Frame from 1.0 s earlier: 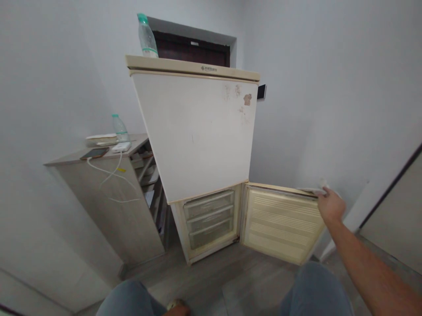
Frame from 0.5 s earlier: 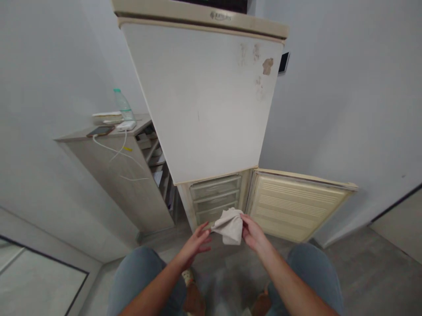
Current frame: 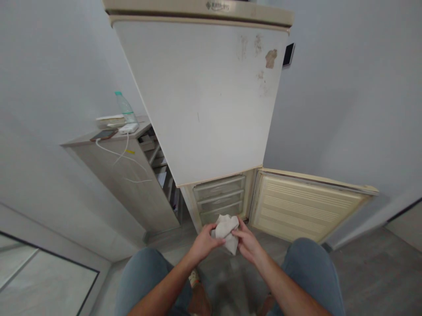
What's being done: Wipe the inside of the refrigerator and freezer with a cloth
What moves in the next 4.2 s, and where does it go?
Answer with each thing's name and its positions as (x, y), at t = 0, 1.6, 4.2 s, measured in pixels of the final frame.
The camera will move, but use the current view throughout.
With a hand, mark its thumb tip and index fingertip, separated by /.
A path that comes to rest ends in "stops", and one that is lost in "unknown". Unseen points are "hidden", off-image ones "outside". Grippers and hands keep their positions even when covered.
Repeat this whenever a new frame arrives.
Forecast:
off-white cloth: (227, 231) (228, 230) (247, 178)
left hand: (225, 240)/(220, 228) (227, 221)/(226, 219) (160, 248)/(157, 258)
right hand: (231, 231)/(233, 214) (236, 220)/(227, 230) (244, 183)/(244, 180)

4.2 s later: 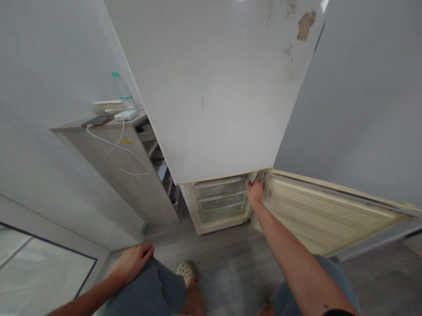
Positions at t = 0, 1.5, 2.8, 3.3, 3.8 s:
off-white cloth: (254, 179) hidden (217, 204) (222, 231) (223, 238)
translucent plastic freezer drawer: (221, 188) (221, 188) (223, 191) (227, 210) (225, 211)
left hand: (154, 249)/(150, 260) (154, 247)/(151, 259) (154, 246)/(151, 257) (161, 247)/(161, 246) (197, 238)/(195, 235)

